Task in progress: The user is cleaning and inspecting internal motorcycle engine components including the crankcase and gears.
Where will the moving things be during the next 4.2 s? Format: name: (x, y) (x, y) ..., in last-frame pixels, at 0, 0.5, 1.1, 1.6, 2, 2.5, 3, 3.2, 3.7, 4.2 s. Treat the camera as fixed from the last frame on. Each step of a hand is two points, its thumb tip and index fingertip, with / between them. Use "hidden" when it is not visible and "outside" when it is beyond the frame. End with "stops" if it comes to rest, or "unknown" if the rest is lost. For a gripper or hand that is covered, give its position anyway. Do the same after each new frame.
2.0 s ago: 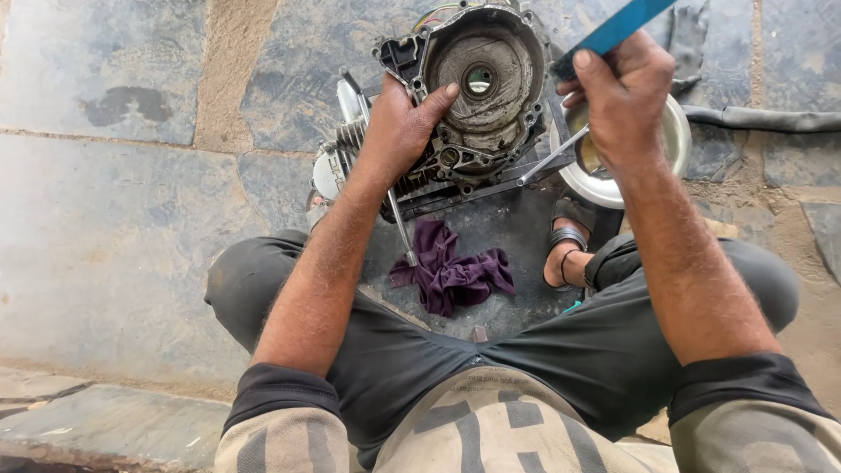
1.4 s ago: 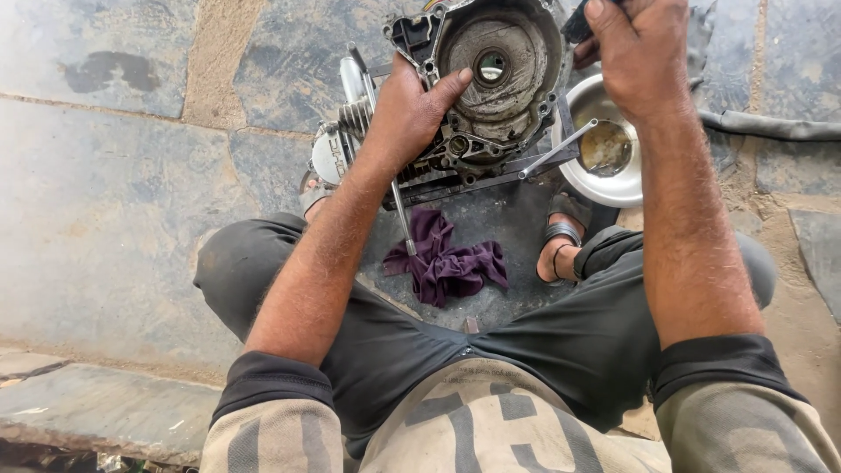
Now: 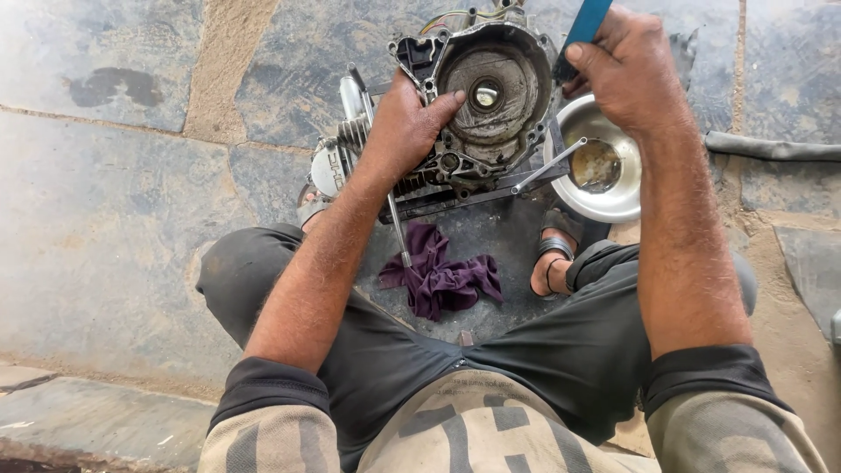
blue hacksaw blade scraper: (589, 21) (601, 12) (604, 15) (603, 14) (604, 20) (591, 25) (611, 33) (616, 41) (608, 65) (581, 80)
right hand: (571, 39)/(567, 40) (576, 41)/(567, 52) (582, 40)/(574, 42) (580, 41)/(570, 43) (578, 51)/(574, 52) (567, 78)/(563, 73) (580, 69)/(577, 73) (567, 94)/(566, 98) (551, 114)/(559, 122) (543, 113)/(542, 119)

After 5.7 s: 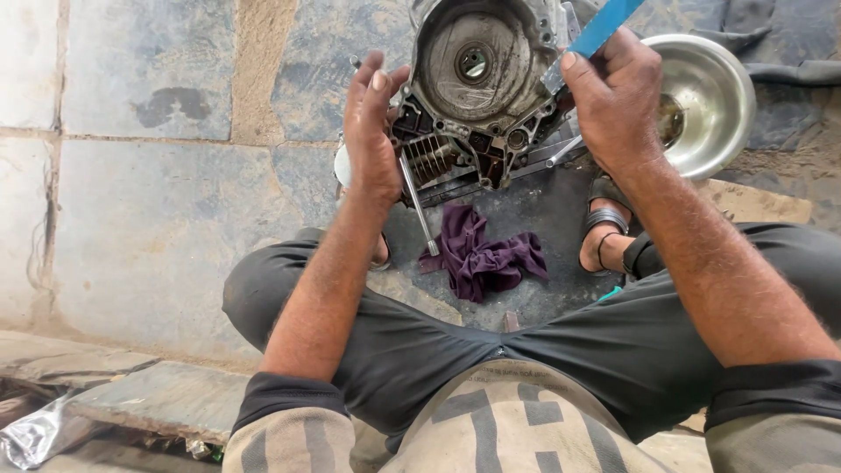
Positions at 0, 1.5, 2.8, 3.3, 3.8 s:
metal crankcase cover: (476, 76) (477, 80) (477, 76) (479, 80) (478, 56)
blue hacksaw blade scraper: (601, 29) (605, 19) (673, 15) (657, 3) (681, 24)
left hand: (379, 83)/(363, 53) (427, 86)/(401, 41) (427, 87)/(406, 45) (428, 91)/(407, 48) (433, 74)/(399, 5)
right hand: (577, 56)/(570, 59) (580, 60)/(566, 36) (629, 42)/(615, 43) (619, 48)/(609, 38) (634, 35)/(638, 38)

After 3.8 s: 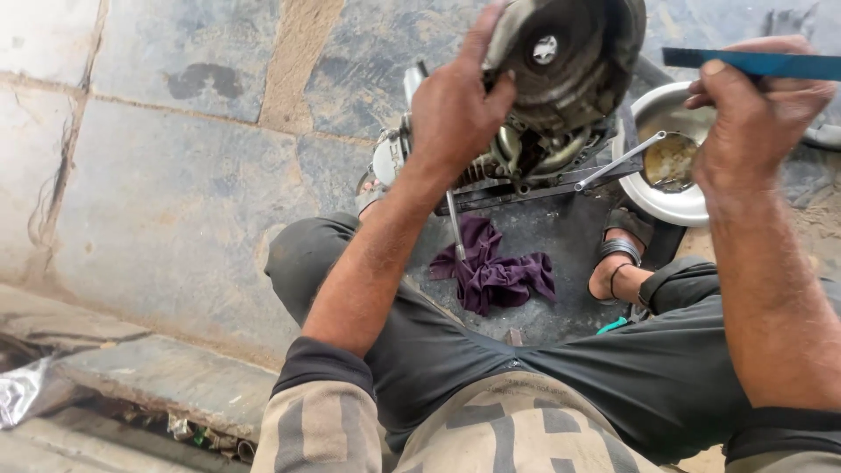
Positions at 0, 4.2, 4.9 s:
metal crankcase cover: (559, 66) (434, 113) (489, 131)
blue hacksaw blade scraper: (760, 63) (683, 127) (712, 118)
left hand: (509, 76)/(494, 7) (371, 80)/(366, 83) (432, 98)/(416, 103)
right hand: (711, 68)/(716, 71) (669, 125)/(693, 115) (687, 110)/(703, 102)

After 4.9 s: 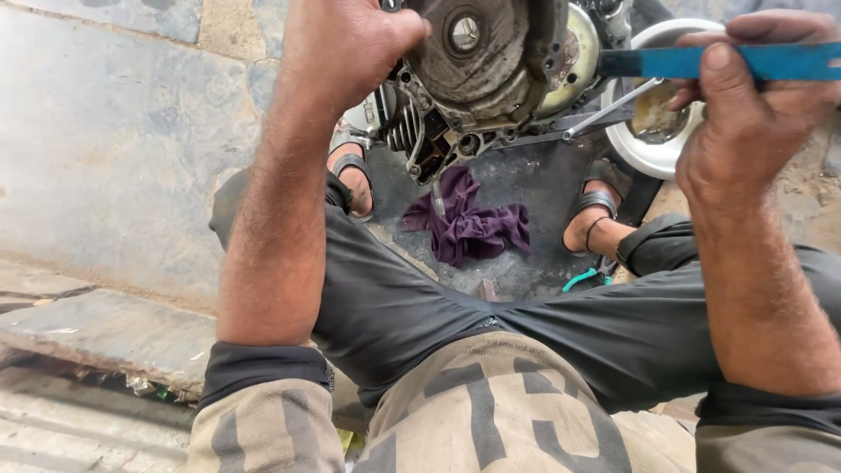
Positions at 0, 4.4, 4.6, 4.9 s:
metal crankcase cover: (476, 68) hidden (518, 63) (528, 58)
blue hacksaw blade scraper: (736, 62) (587, 47) (588, 67) (571, 107)
right hand: (709, 51)/(729, 40) (593, 85)/(584, 67) (586, 101)/(579, 86) (565, 113)/(562, 104)

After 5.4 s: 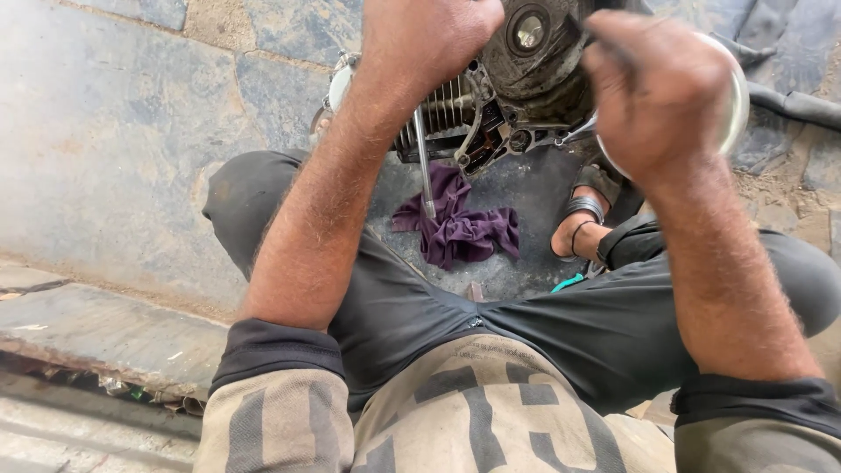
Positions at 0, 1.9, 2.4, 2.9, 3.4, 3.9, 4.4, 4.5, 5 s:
metal crankcase cover: (536, 63) hidden hidden (547, 57) (561, 45) (565, 40) (573, 40) (564, 41) (557, 41)
blue hacksaw blade scraper: (607, 47) (568, 93) (592, 89) (623, 95) (649, 83) (663, 65) (688, 69) (672, 67) (570, 134)
right hand: (598, 43)/(598, 31) (591, 91)/(568, 95) (608, 90)/(591, 91) (615, 95)/(612, 88) (661, 74)/(660, 61) (673, 54)/(683, 31) (699, 62)/(736, 47) (689, 70)/(728, 61) (569, 139)/(589, 145)

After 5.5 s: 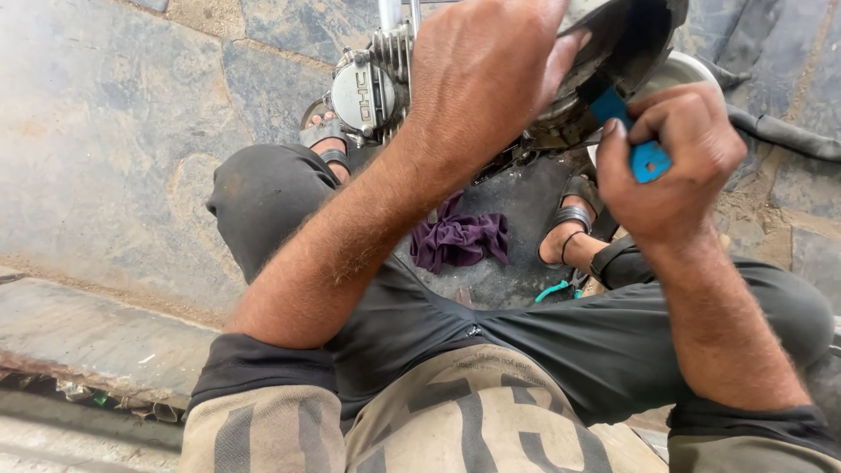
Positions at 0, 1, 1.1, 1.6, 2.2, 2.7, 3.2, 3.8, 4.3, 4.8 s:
metal crankcase cover: (607, 55) (610, 57) (616, 56) (615, 57) (612, 57) (613, 57) (599, 59) (600, 63) (614, 73) (609, 67)
blue hacksaw blade scraper: (620, 125) (633, 127) (625, 131) (627, 139) (617, 148) (600, 163) (587, 157) (618, 158) (577, 162) (593, 162)
left hand: (581, 39)/(550, 6) (586, 41)/outside (585, 44)/(556, 1) (584, 48)/outside (587, 40)/outside (585, 38)/outside (579, 32)/outside (574, 42)/outside (567, 59)/outside (559, 61)/outside
right hand: (617, 122)/(638, 146) (613, 103)/(640, 130) (612, 108)/(636, 138) (632, 125)/(645, 141) (630, 143)/(645, 155) (584, 170)/(606, 176) (565, 186)/(576, 172) (613, 164)/(614, 168) (551, 172)/(563, 170) (575, 177)/(570, 168)

